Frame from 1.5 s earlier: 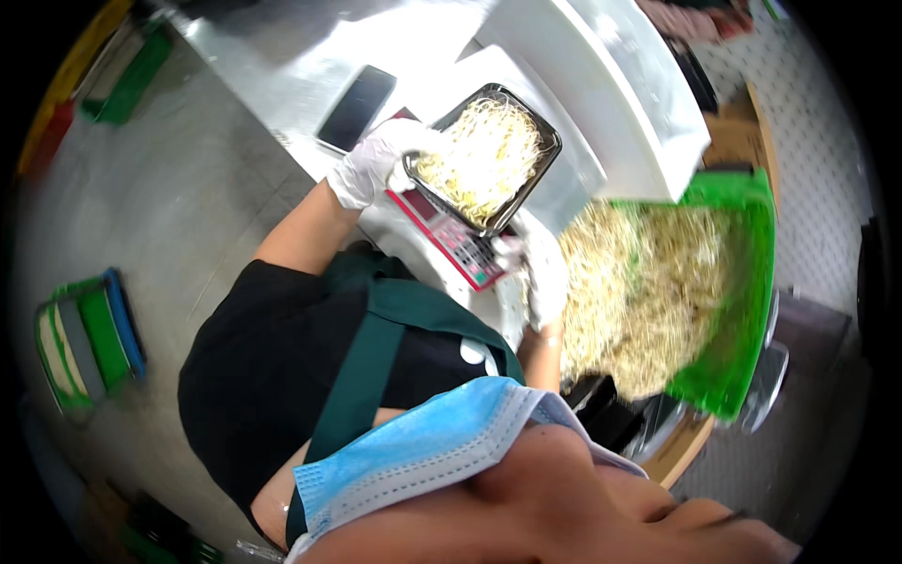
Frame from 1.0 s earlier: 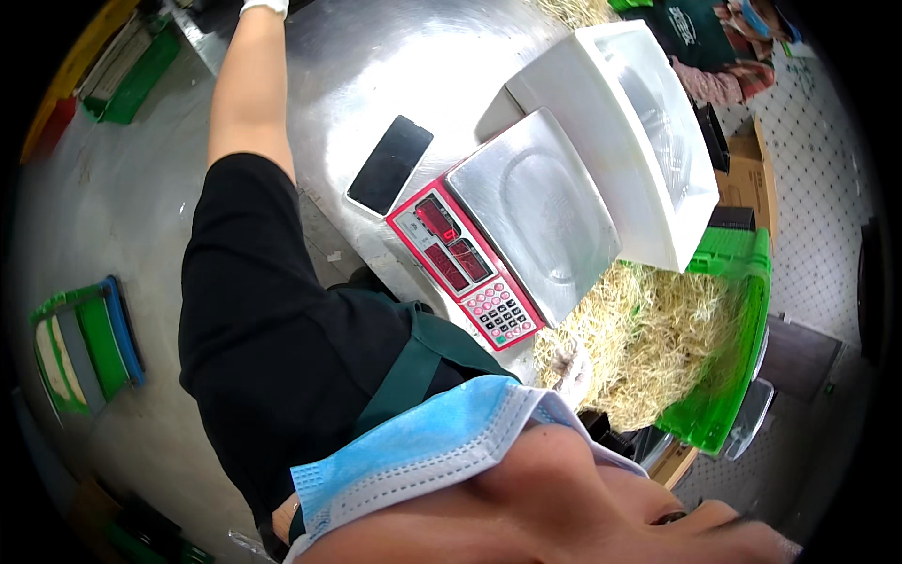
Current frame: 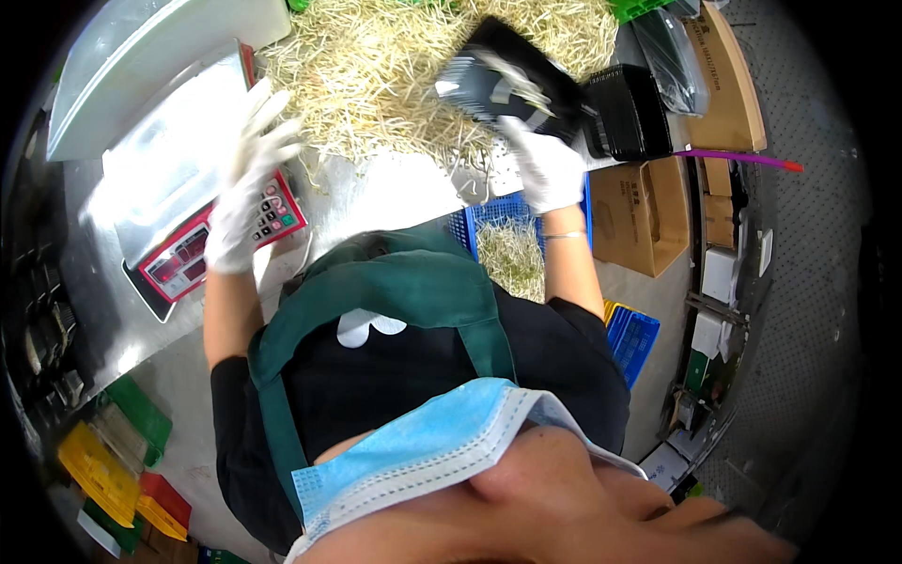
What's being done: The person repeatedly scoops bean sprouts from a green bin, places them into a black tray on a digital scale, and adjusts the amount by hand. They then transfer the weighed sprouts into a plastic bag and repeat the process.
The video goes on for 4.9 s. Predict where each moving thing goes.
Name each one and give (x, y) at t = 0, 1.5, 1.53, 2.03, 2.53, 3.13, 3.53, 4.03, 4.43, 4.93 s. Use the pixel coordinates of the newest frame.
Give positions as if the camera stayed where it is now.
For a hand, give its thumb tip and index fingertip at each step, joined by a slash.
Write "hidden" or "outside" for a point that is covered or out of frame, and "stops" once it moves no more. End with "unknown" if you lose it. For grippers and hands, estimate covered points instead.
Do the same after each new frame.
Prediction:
black plastic tray: (510, 85) (195, 155) (195, 154) (259, 130) (203, 164) (245, 121) (245, 128) (228, 136) (229, 135) (191, 169)
bunch of bean sprouts: hidden hidden hidden (318, 41) (214, 149) (266, 104) (259, 115) (238, 121) (237, 129) (196, 160)
left hand: (271, 141)/(267, 106) (142, 232)/(135, 216) (138, 232)/(135, 214) (204, 132)/(213, 108) (177, 119)/(133, 106) (274, 134)/(232, 86) (260, 138)/(228, 81) (239, 127)/(191, 85) (218, 142)/(191, 99) (223, 174)/(191, 120)
right hand: (503, 149)/(500, 123) (358, 102)/(359, 30) (357, 99)/(360, 29) (346, 54)/outside (229, 149)/(208, 118) (304, 85)/(282, 53) (358, 27)/outside (272, 140)/(213, 89) (318, 86)/(284, 38) (194, 171)/(178, 127)

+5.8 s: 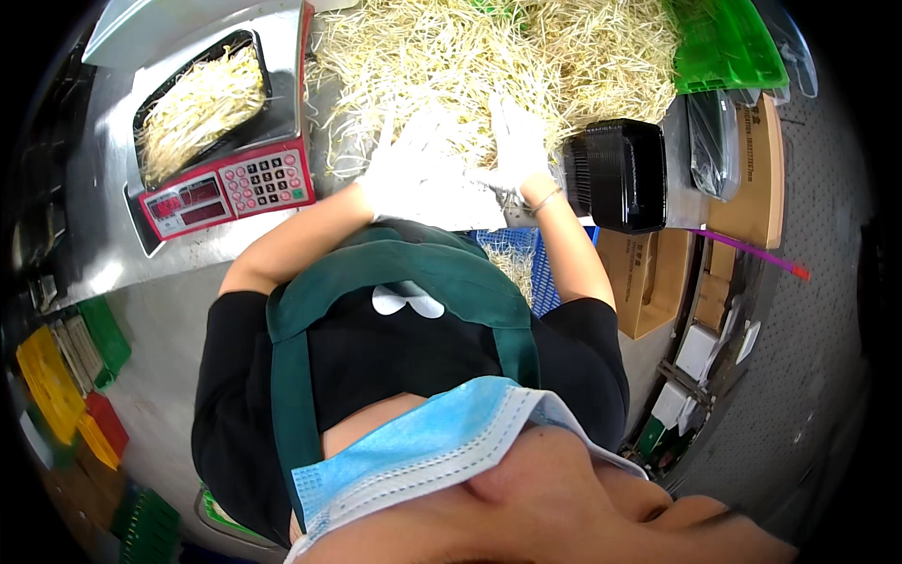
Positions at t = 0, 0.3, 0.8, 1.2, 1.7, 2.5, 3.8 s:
black plastic tray: (202, 109) (202, 109) (202, 109) (202, 109) (202, 109) (202, 109) (220, 103)
bunch of bean sprouts: (202, 109) (202, 109) (202, 109) (202, 109) (202, 109) (202, 109) (237, 99)
left hand: (444, 169)/(453, 120) (408, 107)/(416, 59) (430, 128)/(439, 99) (423, 123)/(436, 95) (386, 199)/(387, 153) (261, 191)/(274, 163) (259, 102)/(239, 41)
right hand: (473, 158)/(497, 93) (510, 94)/(510, 64) (451, 154)/(460, 101) (477, 116)/(471, 84) (465, 142)/(471, 78) (420, 50)/outside (467, 119)/(488, 81)

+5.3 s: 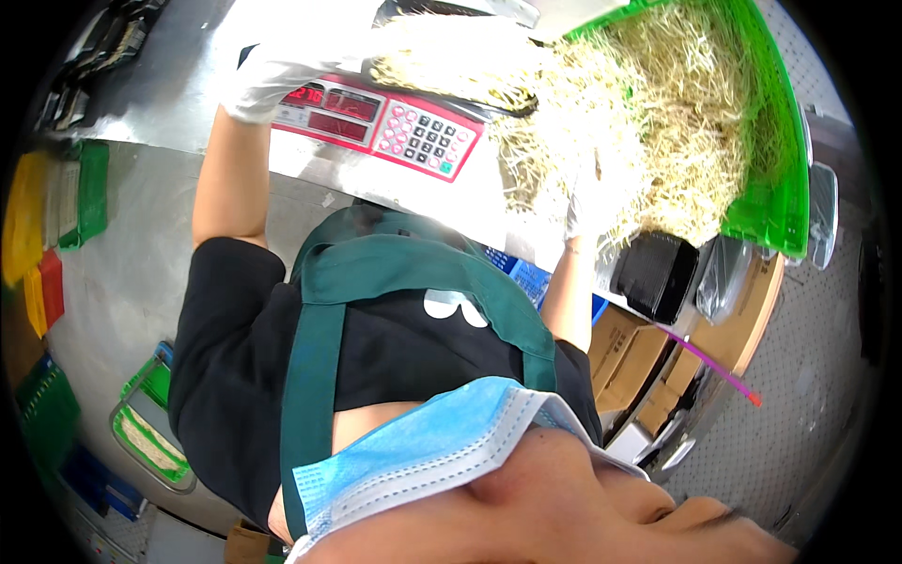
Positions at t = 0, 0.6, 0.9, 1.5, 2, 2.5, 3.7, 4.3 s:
bunch of bean sprouts: (451, 61) (460, 68) (478, 74) (474, 74) (448, 63) (468, 64) (454, 61) (469, 73)
left hand: (348, 23)/(358, 3) (474, 90)/(495, 31) (468, 87)/(495, 27) (467, 84)/(490, 24) (372, 25)/outside (471, 82)/(494, 26) (428, 56)/outside (470, 105)/(483, 34)
right hand: (584, 156)/(595, 140) (472, 56)/(489, 45) (507, 94)/(522, 40) (559, 88)/(552, 75) (696, 285)/(689, 280) (464, 86)/(495, 18) (616, 140)/(638, 110) outside

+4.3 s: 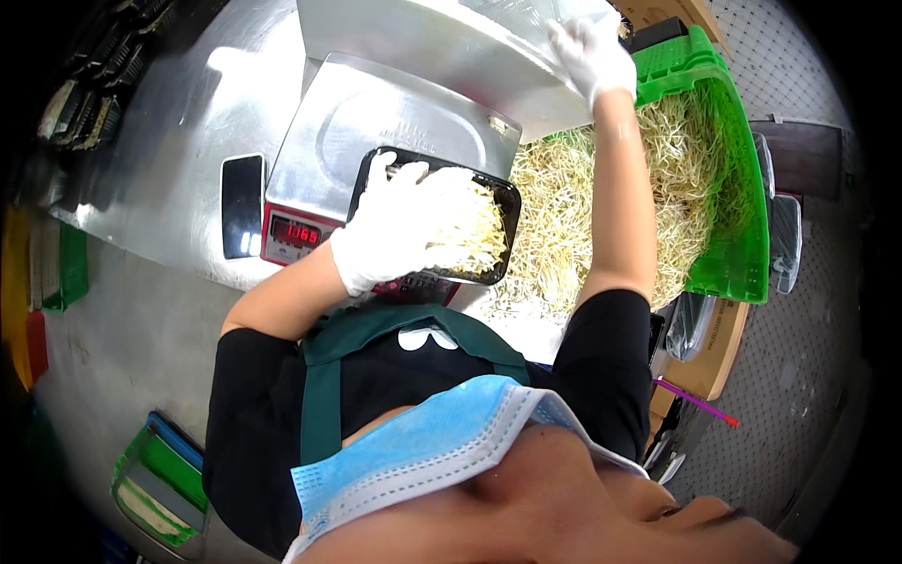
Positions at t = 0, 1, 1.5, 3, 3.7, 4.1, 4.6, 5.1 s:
black plastic tray: (435, 216) (431, 197) (417, 192) hidden hidden hidden hidden hidden
black plastic tray: (630, 360) (630, 360) (630, 360) hidden (658, 357) (547, 261) (492, 249) (422, 216)
clear plastic lid: (567, 28) (430, 195) (417, 190) hidden hidden hidden hidden hidden
bunch of bean sprouts: (454, 220) (431, 197) (413, 192) hidden hidden hidden hidden hidden
left hand: (457, 254)/(466, 176) (406, 124)/(410, 113) (398, 125)/(399, 113) (73, 116)/(86, 115) (481, 271)/(501, 216) (479, 234)/(481, 227) (430, 224)/(437, 202) (345, 215)/(345, 190)
right hand: (533, 30)/(559, 28) (504, 159)/(510, 146) (458, 169)/(486, 135) (573, 280)/(570, 273) (642, 344)/(650, 349) (556, 305)/(594, 266) (623, 278)/(626, 242) (506, 210)/(546, 171)

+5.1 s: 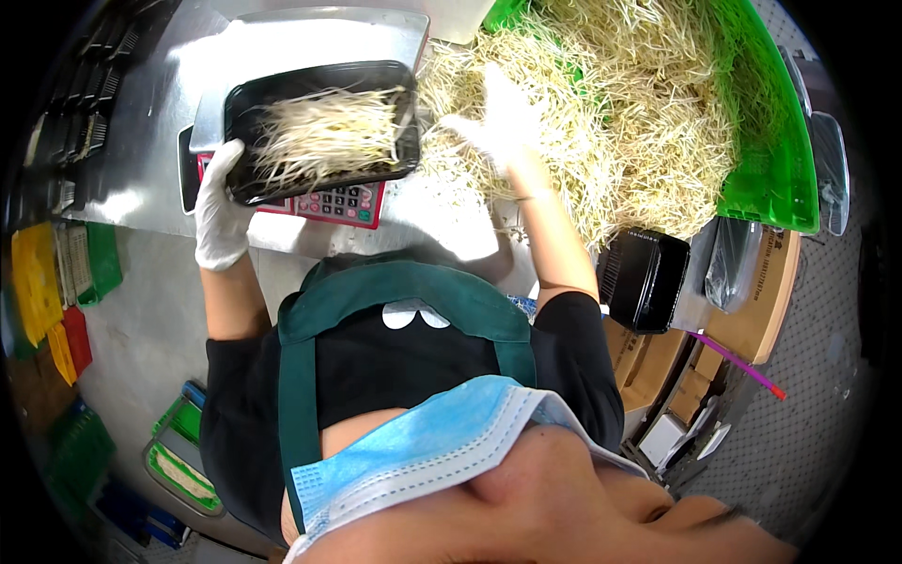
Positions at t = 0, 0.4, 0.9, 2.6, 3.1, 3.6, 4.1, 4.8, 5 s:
black plastic tray: (321, 131) (276, 122) (322, 119) (378, 105) (375, 96) stops
bunch of bean sprouts: hidden (535, 49) (551, 63) (416, 112) (377, 96) stops
left hand: (234, 147)/(245, 126) (193, 163)/(209, 134) (233, 134)/(241, 124) (405, 135)/(421, 66) (499, 218)/(524, 155) (476, 154)/(481, 119) (474, 225)/(505, 200) (477, 179)/(508, 146) (463, 183)/(478, 147)
right hand: (452, 117)/(494, 65) (493, 73)/(538, 21) (537, 88)/(570, 49) (481, 102)/(478, 60) (516, 195)/(519, 140) (571, 163)/(577, 136) (570, 179)/(568, 138) (518, 202)/(545, 154) (561, 206)/(561, 171)

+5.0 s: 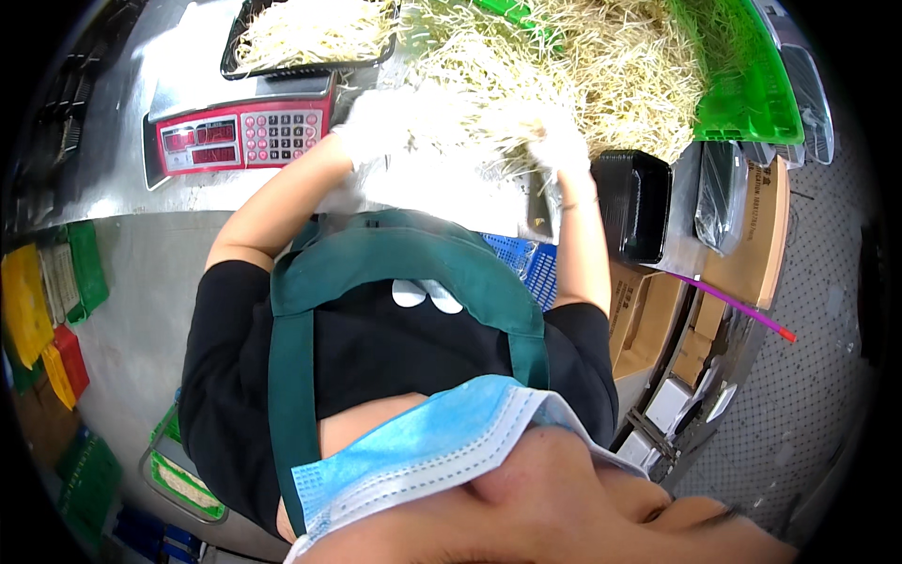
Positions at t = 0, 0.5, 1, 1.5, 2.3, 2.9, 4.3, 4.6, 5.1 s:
black plastic tray: (310, 34) (310, 34) (310, 34) (310, 34) (310, 34) (345, 33) (278, 52) (329, 41) (312, 44)
bunch of bean sprouts: (313, 34) (313, 34) (313, 34) (313, 34) (313, 34) (370, 34) (287, 46) (337, 42) (339, 42)
left hand: (417, 120)/(430, 85) (409, 176)/(425, 114) (454, 128)/(468, 89) (410, 163)/(426, 111) (366, 158)/(394, 128) (356, 50)/outside (278, 60)/outside (325, 65)/outside (326, 55)/outside
right hand: (526, 140)/(522, 105) (483, 135)/(515, 89) (476, 133)/(477, 97) (481, 156)/(493, 102) (441, 43)/outside (398, 54)/outside (364, 22)/outside (335, 39)/(349, 4) (369, 59)/outside

